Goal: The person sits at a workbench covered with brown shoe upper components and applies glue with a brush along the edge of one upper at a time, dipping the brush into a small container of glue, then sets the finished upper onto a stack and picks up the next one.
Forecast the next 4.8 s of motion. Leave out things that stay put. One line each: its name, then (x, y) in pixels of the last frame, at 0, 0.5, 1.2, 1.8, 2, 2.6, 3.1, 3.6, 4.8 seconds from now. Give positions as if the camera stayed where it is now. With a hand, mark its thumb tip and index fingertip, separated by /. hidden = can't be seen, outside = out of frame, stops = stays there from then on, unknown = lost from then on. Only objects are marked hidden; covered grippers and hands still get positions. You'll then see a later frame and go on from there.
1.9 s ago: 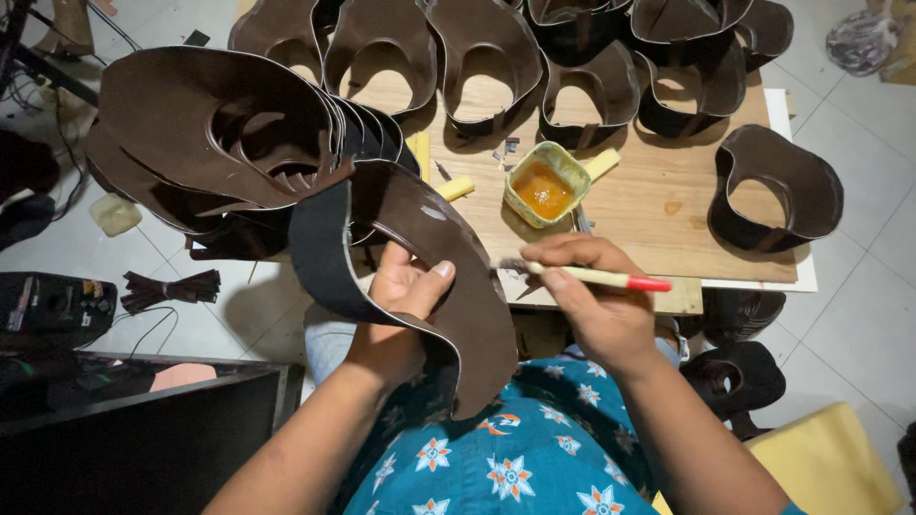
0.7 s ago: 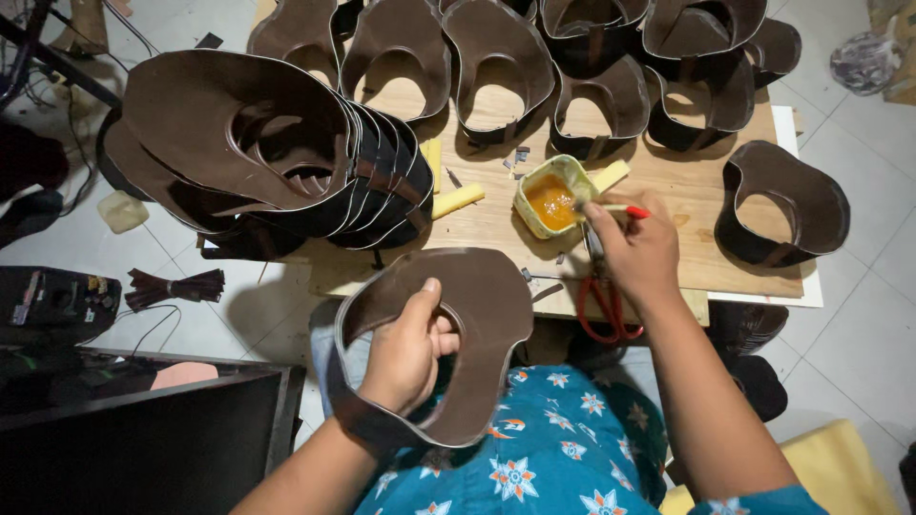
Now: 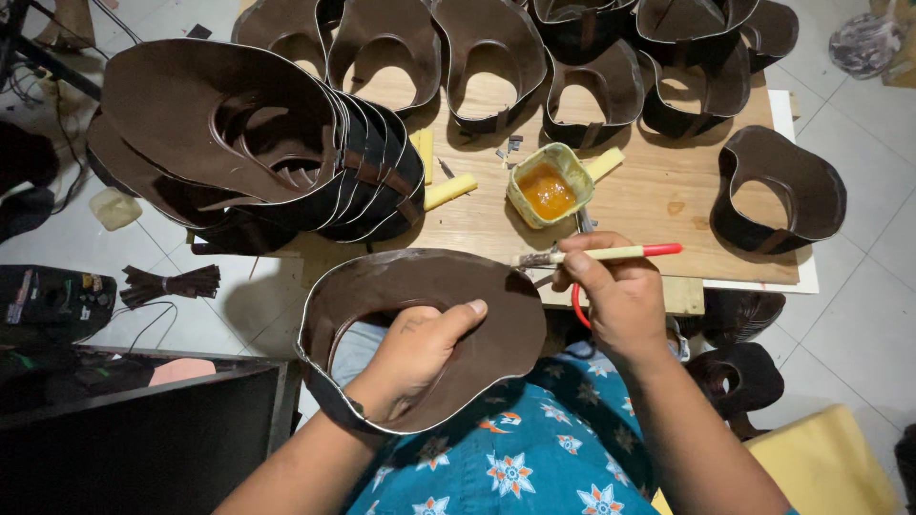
glue brush with red-tipped handle: (597, 255) (577, 271) (594, 268) (609, 252) (585, 188) (605, 193) (596, 237) (582, 235) (582, 294)
black shoe upper with brown lining: (419, 339) (420, 355) (410, 386) (422, 382) (428, 366) (413, 356) (435, 368) (437, 373) (425, 372)
left hand: (478, 303)/(488, 339) (480, 321)/(485, 359) (468, 322)/(493, 323) (448, 301)/(454, 266) (451, 287)/(447, 236) (442, 311)/(451, 285) (467, 321)/(487, 291) (466, 319)/(490, 268) (464, 312)/(492, 325)
right hand: (572, 258)/(566, 246) (552, 280)/(547, 268) (574, 274)/(568, 259) (582, 256)/(576, 242) (566, 191)/(583, 177) (585, 197)/(590, 190) (562, 242)/(559, 231) (549, 247)/(549, 236) (551, 301)/(547, 294)

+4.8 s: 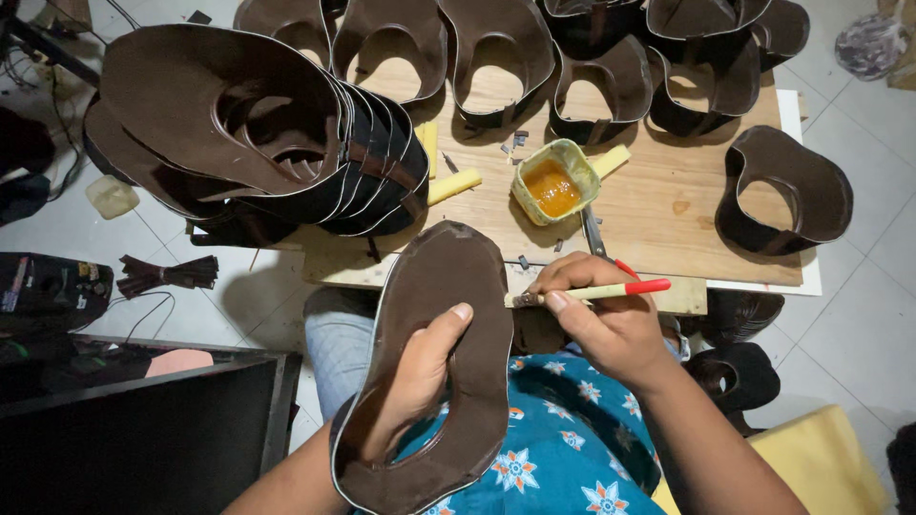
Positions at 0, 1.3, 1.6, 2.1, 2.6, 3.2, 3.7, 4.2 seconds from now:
glue brush with red-tipped handle: (588, 293) (588, 179) (566, 180) (604, 238) (591, 258) (574, 287) (572, 272) (564, 294)
black shoe upper with brown lining: (426, 369) (441, 367) (456, 353) (406, 316) (418, 332) (423, 338) (429, 347) (433, 346)
left hand: (467, 309)/(495, 322) (473, 332)/(470, 319) (433, 312)/(439, 269) (462, 298)/(462, 343) (473, 309)/(474, 347) (471, 311)/(471, 318) (472, 309)/(486, 325) (469, 305)/(474, 318)
right hand: (557, 300)/(552, 292) (567, 184)/(584, 165) (542, 193)/(573, 169) (584, 236)/(573, 231) (558, 261)/(555, 253) (543, 295)/(540, 292) (540, 277)/(534, 269) (532, 305)/(531, 301)

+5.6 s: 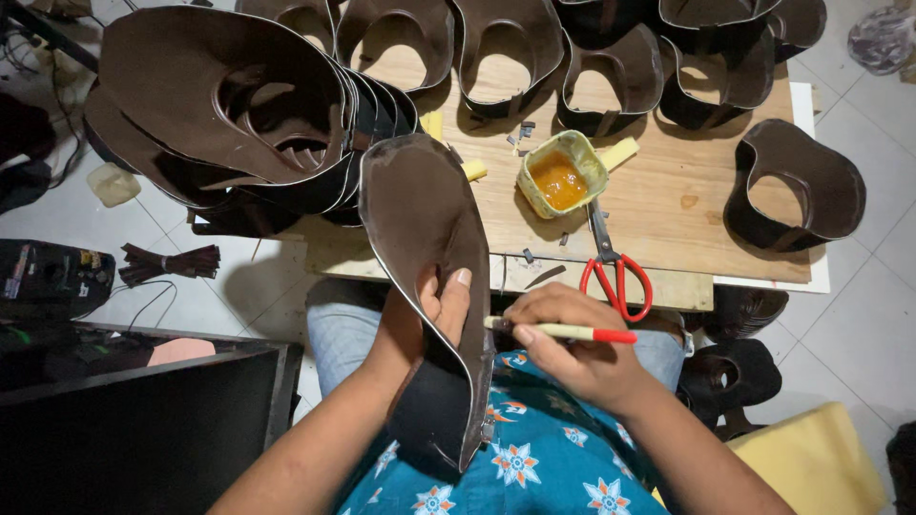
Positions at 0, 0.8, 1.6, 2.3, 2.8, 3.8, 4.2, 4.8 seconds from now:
glue brush with red-tipped handle: (560, 330) (554, 344) (603, 253) (602, 213) stops
black shoe upper with brown lining: (432, 303) (435, 302) (480, 286) (482, 292) (450, 273) (708, 122) stops
black shoe upper with brown lining: (225, 97) (225, 97) (225, 97) (225, 97) (225, 97) (225, 97) (225, 97) (247, 101)
left hand: (461, 279)/(458, 278) (458, 267)/(465, 254) (430, 263)/(439, 220) (437, 264)/(449, 232) (453, 267)/(451, 256) outside/(703, 507) unknown
right hand: (521, 335)/(519, 322) (516, 351)/(513, 335) (586, 255)/(611, 253) (621, 219)/(603, 223) (548, 350)/(511, 290) (678, 207)/(722, 207) (618, 239)/(597, 241) (606, 254)/(596, 253)

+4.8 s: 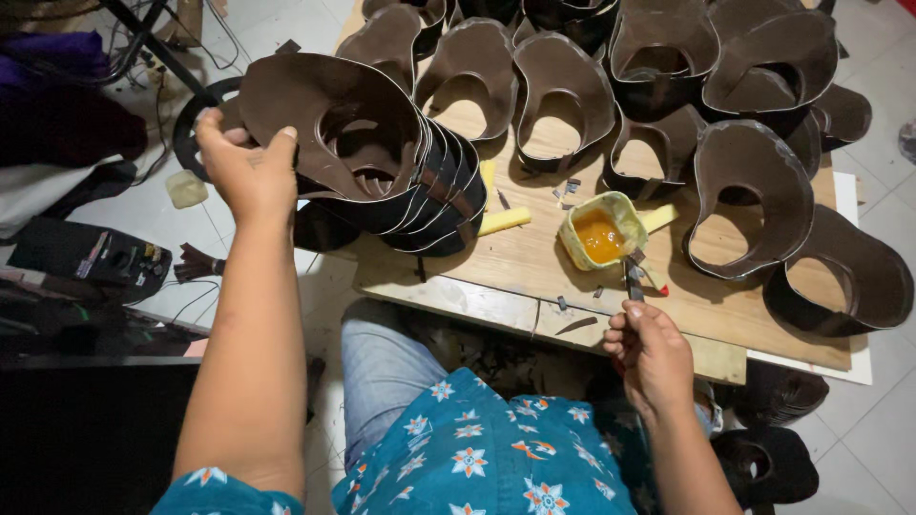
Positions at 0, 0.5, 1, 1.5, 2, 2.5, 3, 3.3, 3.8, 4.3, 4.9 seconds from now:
glue brush with red-tipped handle: (641, 269) (641, 269) (641, 269) (641, 269) (641, 269) (646, 286) (625, 223) (624, 231) (637, 291) (613, 304) (607, 349)
black shoe upper with brown lining: (336, 132) (477, 157) (518, 332) (541, 351) (463, 335) (474, 360) (482, 359) (462, 346) (465, 321) (469, 328) (459, 341)
left hand: (292, 111)/(202, 74) (431, 210)/(409, 197) (514, 313)/(522, 274) (522, 356)/(509, 314) (482, 302)/(482, 283) (512, 359)/(514, 344) (499, 324)/(501, 330) (488, 313)/(491, 326) (504, 308)/(512, 314) (507, 306)/(516, 314) (503, 315)/(506, 309)
right hand: (636, 310)/(627, 308) (598, 293)/(628, 245) (537, 338)/(528, 334) (568, 307)/(562, 298) (653, 264)/(616, 269) (661, 271)/(635, 266) (608, 231)/(621, 224) (602, 241)/(618, 233) (602, 297)/(607, 281) (576, 314)/(583, 297) (567, 360)/(574, 346)

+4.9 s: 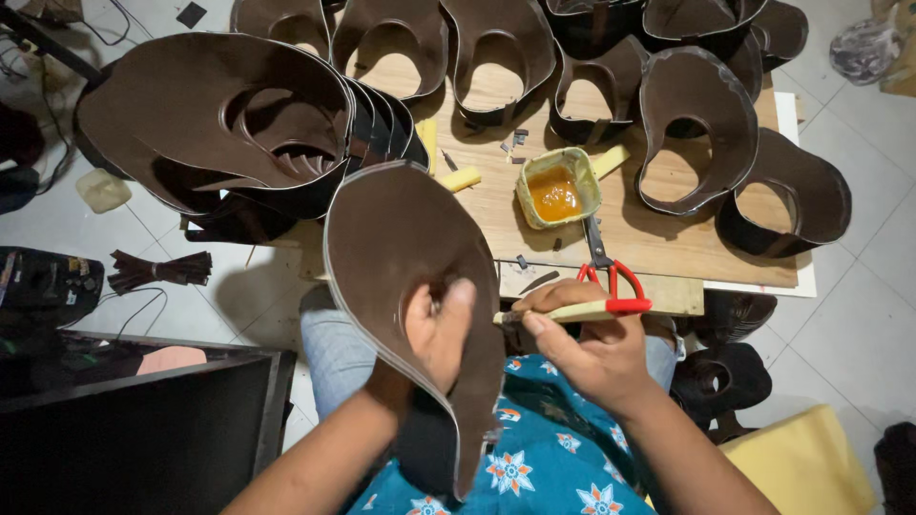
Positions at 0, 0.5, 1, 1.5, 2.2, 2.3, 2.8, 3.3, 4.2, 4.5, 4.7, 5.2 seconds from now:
glue brush with red-tipped handle: (572, 312) (572, 329) (562, 348) (557, 336) (562, 189) (559, 195) (611, 213) (554, 274) (543, 293) (549, 305) (537, 312) (554, 303)
black shoe upper with brown lining: (422, 322) (399, 331) (454, 351) (426, 364) (382, 380) (390, 363) (406, 300) (431, 304) (414, 342) (426, 345) (433, 342) (427, 320)
left hand: (464, 290)/(467, 282) (466, 306)/(478, 314) (467, 311)/(476, 288) (466, 332)/(473, 291) (450, 355)/(467, 325) (455, 350)/(468, 317) (455, 295)/(454, 252) (470, 302)/(474, 276) (449, 294)/(458, 273) (448, 271)/(460, 251) (461, 287)/(464, 264) (465, 298)/(470, 274)
right hand: (534, 328)/(540, 312) (536, 330)/(553, 316) (519, 344)/(537, 330) (515, 338)/(527, 323) (548, 197)/(563, 186) (547, 204)/(562, 192) (595, 212)/(593, 218) (524, 284)/(524, 275) (517, 311)/(516, 298) (518, 313)/(517, 299) (510, 321)/(511, 310) (521, 313)/(522, 303)

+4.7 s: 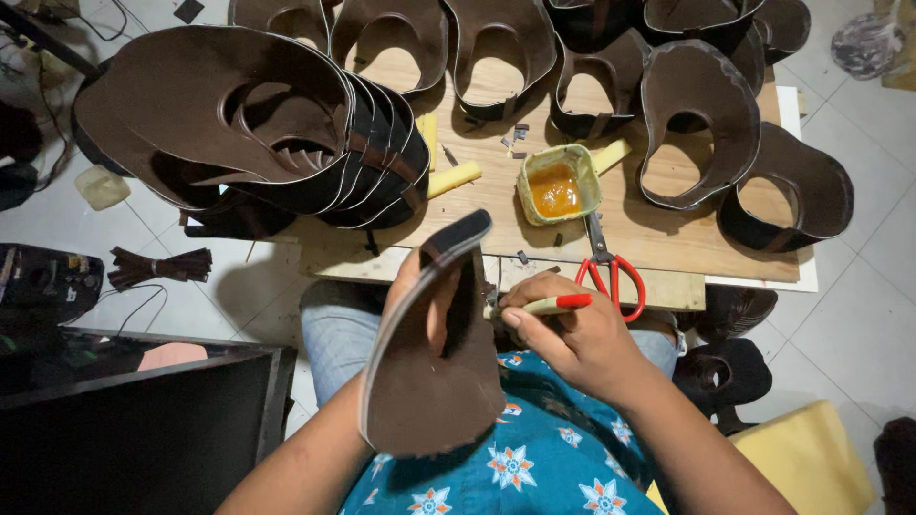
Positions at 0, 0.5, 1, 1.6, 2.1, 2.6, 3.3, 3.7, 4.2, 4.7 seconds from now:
glue brush with red-tipped handle: (538, 306) (554, 297) (547, 296) (547, 305) (543, 296) (567, 182) (596, 226) (556, 267) (567, 270) (560, 268)
black shoe upper with brown lining: (434, 338) (428, 315) (439, 352) (437, 344) (454, 331) (428, 357) (429, 351) (443, 355) stops
left hand: (462, 282)/(465, 260) (466, 294)/(471, 269) (461, 280)/(462, 262) (459, 272)/(464, 256) (461, 282)/(470, 294) (428, 272)/(415, 251) (443, 264)/(432, 259) (458, 278)/(451, 266) (476, 313)/(472, 298) (472, 310)/(464, 265)
right hand: (511, 316)/(512, 305) (522, 308)/(523, 298) (517, 308)/(518, 295) (517, 312)/(520, 302) (516, 289)/(519, 270) (550, 192)/(564, 187) (573, 229)/(569, 227) (523, 275)/(524, 261) (533, 282)/(532, 271) (532, 280)/(530, 265)

